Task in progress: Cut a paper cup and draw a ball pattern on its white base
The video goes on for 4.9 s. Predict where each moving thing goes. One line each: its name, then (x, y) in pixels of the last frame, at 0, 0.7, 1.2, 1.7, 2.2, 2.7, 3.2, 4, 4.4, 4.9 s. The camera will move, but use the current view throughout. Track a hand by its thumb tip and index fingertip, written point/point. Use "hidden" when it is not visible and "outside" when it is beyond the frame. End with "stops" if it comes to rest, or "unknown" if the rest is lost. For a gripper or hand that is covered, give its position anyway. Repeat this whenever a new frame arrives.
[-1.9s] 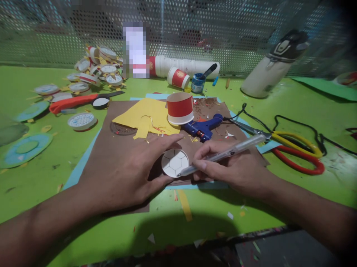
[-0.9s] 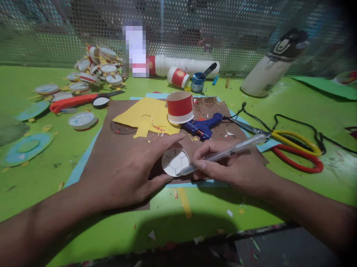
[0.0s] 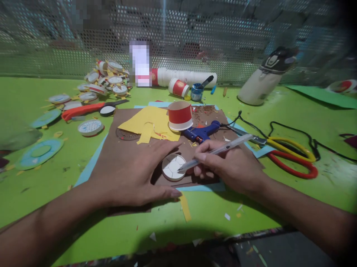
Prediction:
left hand: (178, 192)/(182, 149) (173, 178)/(179, 145) stops
right hand: (191, 154)/(196, 160) (191, 160)/(195, 163) (191, 163)/(194, 165) (190, 163)/(194, 165) (189, 164)/(194, 166) (189, 161)/(193, 165) (190, 161)/(194, 165) (188, 166)/(194, 168) (189, 162)/(194, 166) (189, 162)/(195, 167)

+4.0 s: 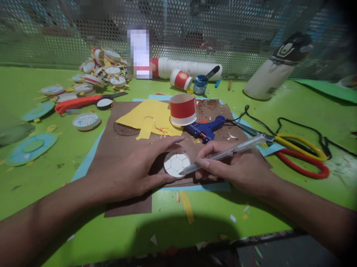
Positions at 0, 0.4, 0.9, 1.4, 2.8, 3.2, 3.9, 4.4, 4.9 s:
clear pen: (223, 155) (222, 154) (224, 154) (224, 154) (224, 155) (225, 158) (223, 147) (239, 136) (237, 140)
left hand: (173, 175)/(181, 142) (174, 176)/(181, 144) (174, 176)/(180, 144) (175, 175)/(181, 146) (175, 177)/(187, 143) (175, 180)/(192, 146) (174, 177)/(191, 143) (177, 178)/(183, 141) (177, 178)/(179, 142)
right hand: (192, 165)/(198, 167) (193, 160)/(198, 164) (193, 160)/(199, 166) (192, 162)/(198, 166) (195, 163)/(198, 168) (197, 168)/(200, 173) (202, 148)/(205, 156) (213, 130)/(205, 123) (217, 133)/(209, 119)

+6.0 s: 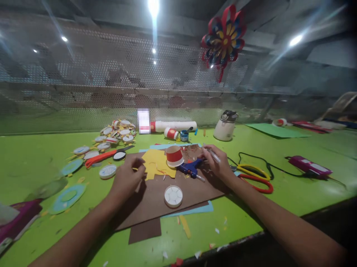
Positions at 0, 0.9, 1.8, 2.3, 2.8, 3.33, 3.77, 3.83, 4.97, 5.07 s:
clear pen: (213, 155) (214, 156) (213, 158) (213, 158) (215, 159) (215, 160) (213, 162) (214, 162) (219, 162) (219, 165)
left hand: (144, 165)/(144, 165) (133, 156)/(130, 154) (145, 162)/(144, 161) (147, 166)/(151, 163) (152, 177)/(155, 179) (160, 191)/(159, 178) (164, 198)/(166, 176) (164, 198)/(166, 176) (148, 169)/(149, 161) unknown
right hand: (201, 149)/(200, 149) (206, 150)/(203, 148) (204, 153)/(201, 152) (205, 153)/(202, 151) (205, 152)/(202, 150) (204, 153)/(201, 151) (203, 156)/(199, 154) (203, 156)/(199, 154) (206, 157)/(203, 153) (205, 158)/(202, 154)

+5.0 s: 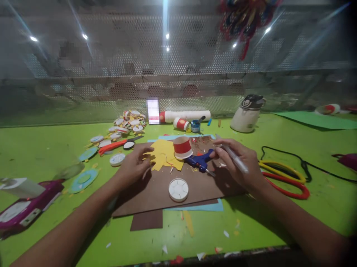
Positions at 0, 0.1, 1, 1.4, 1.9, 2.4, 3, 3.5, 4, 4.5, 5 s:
clear pen: (234, 157) (234, 160) (213, 142) (189, 139) (204, 132) (208, 132) (220, 149) (210, 163) (212, 166) (211, 166) (241, 148)
cut red and white paper cup: (182, 148) (182, 148) (182, 148) (182, 145) (196, 142) stops
right hand: (217, 150)/(213, 145) (216, 151)/(212, 146) (196, 142)/(198, 133) (179, 138)/(180, 132) (195, 130)/(196, 124) (197, 131)/(200, 123) (206, 144)/(199, 151) (200, 160)/(200, 167) (196, 166)/(197, 168) (196, 166)/(198, 171) (222, 136)/(215, 138)

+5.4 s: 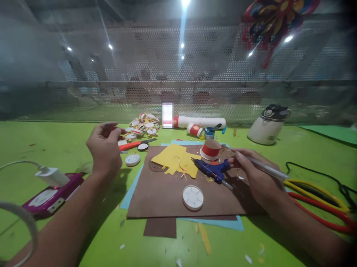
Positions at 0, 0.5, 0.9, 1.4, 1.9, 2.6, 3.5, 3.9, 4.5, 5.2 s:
clear pen: (259, 165) (257, 166) (256, 168) (255, 169) (237, 180) (209, 199) (207, 193) (243, 183) (234, 188) (230, 189)
clear plastic protractor: (158, 166) (158, 166) (160, 167) (157, 169) (173, 195) (188, 202) (189, 201) stops
left hand: (122, 128)/(120, 125) (153, 155)/(149, 155) (166, 166)/(160, 161) (156, 156)/(154, 153) (180, 173)/(175, 168) (192, 173)/(189, 170) (190, 212)/(197, 180) (186, 211)/(190, 185) (185, 209)/(193, 186) (188, 209)/(194, 189)
right hand: (235, 151)/(233, 151) (231, 154)/(229, 154) (230, 157)/(227, 157) (229, 157)/(224, 158) (215, 172)/(209, 168) (188, 223)/(191, 180) (189, 221)/(188, 180) (219, 174)/(211, 158) (208, 185)/(209, 189) (207, 186)/(208, 193)

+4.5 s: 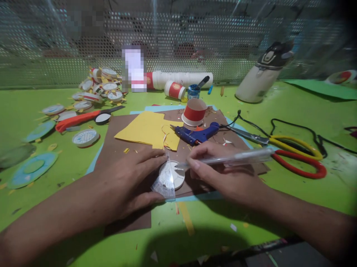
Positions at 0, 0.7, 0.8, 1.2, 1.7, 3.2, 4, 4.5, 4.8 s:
clear pen: (224, 159) (218, 160) (218, 161) (216, 163) (218, 151) (205, 148) (204, 150) (207, 151) (208, 152)
right hand: (189, 160)/(191, 165) (187, 162)/(189, 170) (187, 161)/(188, 170) (186, 163)/(187, 173) (187, 160)/(189, 164) (177, 161)/(179, 166) (176, 162)/(177, 167) (177, 164)/(178, 170) (178, 166)/(180, 174)

